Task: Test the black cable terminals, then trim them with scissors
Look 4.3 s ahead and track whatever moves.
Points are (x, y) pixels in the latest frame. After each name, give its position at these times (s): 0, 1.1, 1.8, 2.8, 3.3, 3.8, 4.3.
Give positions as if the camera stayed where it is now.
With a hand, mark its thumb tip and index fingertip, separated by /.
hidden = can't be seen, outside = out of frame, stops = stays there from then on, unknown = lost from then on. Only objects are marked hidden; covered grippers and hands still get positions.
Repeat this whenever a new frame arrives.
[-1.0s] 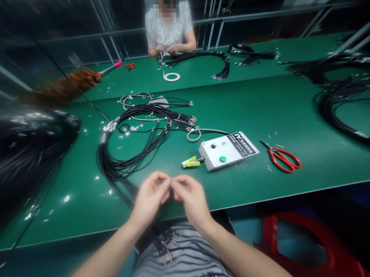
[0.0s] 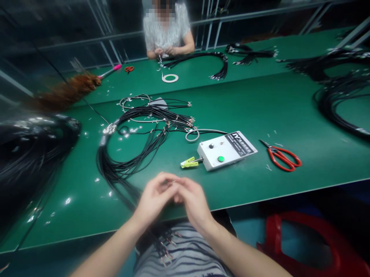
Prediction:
thin black cable: (125, 184) (133, 182) (134, 181) (135, 180) (136, 182) (130, 189) (108, 157)
left hand: (179, 185)/(179, 180) (178, 184)/(185, 189) (176, 165)/(178, 169) (178, 165)/(179, 169) (177, 166)/(180, 170) (172, 172)/(170, 166) (132, 134)/(136, 135)
right hand: (173, 183)/(172, 185) (184, 181)/(189, 187) (191, 162)/(194, 163) (192, 164)/(191, 160) (227, 173)/(222, 172) (221, 180)/(219, 178) (211, 189)/(205, 185)

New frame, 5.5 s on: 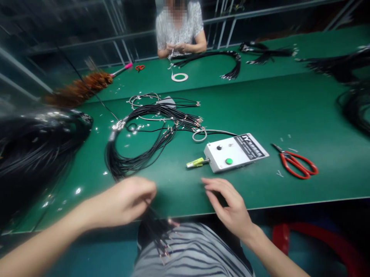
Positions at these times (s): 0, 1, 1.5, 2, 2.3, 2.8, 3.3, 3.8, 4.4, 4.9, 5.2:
thin black cable: (151, 206) (136, 176) (136, 177) (136, 177) (136, 176) (137, 177) (137, 178) (138, 175) stops
left hand: (147, 200)/(153, 207) (183, 181)/(184, 187) (180, 180)/(183, 174) (187, 181)/(185, 171) (188, 179)/(184, 180) (181, 183)/(185, 186) (183, 182)/(187, 187) (183, 166)/(184, 169) stops
right hand: (210, 193)/(204, 189) (193, 175)/(186, 178) (182, 176)/(182, 181) (184, 177)/(184, 184) (182, 179)/(182, 186) (192, 181)/(192, 187) (189, 183)/(189, 187) (200, 164)/(196, 159) (201, 161)/(198, 162) (238, 169)/(235, 165) (235, 173)/(230, 170)

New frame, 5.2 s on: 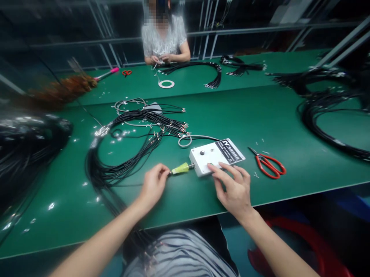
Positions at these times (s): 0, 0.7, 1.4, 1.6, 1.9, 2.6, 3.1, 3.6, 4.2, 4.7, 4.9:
thin black cable: (123, 185) (105, 156) hidden hidden hidden hidden hidden hidden hidden hidden hidden
thin black cable: hidden hidden (111, 202) (107, 195) (112, 192) (112, 193) (113, 193) (113, 194) (114, 192) (119, 191) (121, 189)
left hand: (168, 171)/(170, 174) (141, 129)/(141, 129) (151, 237)/(149, 244) (158, 200)/(161, 203) (165, 192)/(169, 197) (161, 189)/(164, 192) (159, 188)/(164, 184) (163, 186)/(162, 187) (165, 187)/(164, 193) (167, 171)/(167, 176) (168, 170)/(168, 175)
right hand: (216, 176)/(210, 173) (206, 189)/(201, 184) (202, 194)/(196, 190) (185, 200)/(181, 198) (174, 189)/(170, 192) (172, 183)/(168, 186) (164, 185)/(164, 189) (164, 188)/(166, 195) (168, 190)/(170, 193) (183, 168)/(180, 165) (182, 166)/(183, 168)

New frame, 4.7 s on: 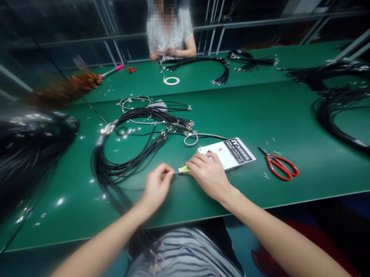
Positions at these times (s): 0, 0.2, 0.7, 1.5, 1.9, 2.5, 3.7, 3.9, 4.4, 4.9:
thin black cable: (126, 189) (127, 187) (130, 184) (127, 194) (120, 182) (129, 190) (133, 188) (132, 193) (111, 152) hidden
left hand: (174, 170)/(174, 175) (175, 169)/(175, 175) (177, 168)/(177, 173) (171, 171)/(170, 175) (168, 152)/(165, 156) (175, 172)/(174, 176) (177, 171)/(177, 174) (175, 172)/(175, 176) (138, 121)/(140, 122) (169, 223)/(166, 227)
right hand: (189, 167)/(187, 164) (189, 165)/(190, 167) (191, 165)/(187, 165) (223, 178)/(220, 177) (212, 190)/(207, 188) (192, 169)/(187, 164) (228, 180)/(224, 181) (228, 177)/(223, 178) (217, 187)/(215, 185) (211, 200)/(205, 199)

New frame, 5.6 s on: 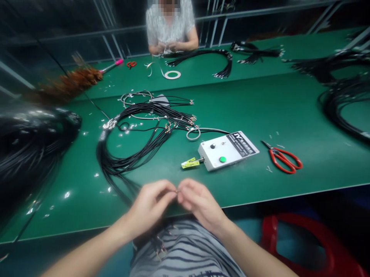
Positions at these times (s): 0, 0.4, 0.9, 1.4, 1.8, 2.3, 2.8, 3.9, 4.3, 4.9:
thin black cable: (127, 181) (126, 181) (126, 180) (126, 180) (127, 179) (130, 179) (132, 178) (137, 175) (134, 182) (117, 153)
left hand: (175, 192)/(178, 197) (175, 186)/(173, 190) (175, 184)/(172, 188) (175, 182)/(177, 175) (174, 178)/(175, 181) (176, 180)/(179, 187) (176, 168)/(178, 173) (179, 165)/(181, 170) (176, 166)/(177, 171) (155, 116)/(152, 112)
right hand: (181, 189)/(179, 190) (183, 184)/(179, 183) (175, 184)/(176, 185) (174, 179)/(175, 186) (178, 180)/(180, 185) (183, 182)/(183, 183) (193, 163)/(194, 162) (224, 161)/(219, 157) (229, 171)/(226, 171) (217, 185)/(213, 180)

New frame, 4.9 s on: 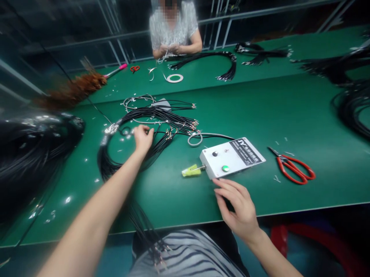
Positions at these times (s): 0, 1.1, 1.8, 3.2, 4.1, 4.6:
thin black cable: hidden (123, 191) (124, 191) (130, 191) (134, 187) (135, 187)
left hand: (155, 121)/(153, 117) (174, 197)/(175, 202) (178, 196)/(182, 190) (176, 176)/(177, 180) (180, 172)/(182, 176) (179, 173)/(181, 177)
right hand: (219, 195)/(214, 191) (179, 197)/(180, 196) (175, 192)/(174, 195) (192, 171)/(190, 166) (193, 170)/(191, 169) (233, 183)/(230, 184)

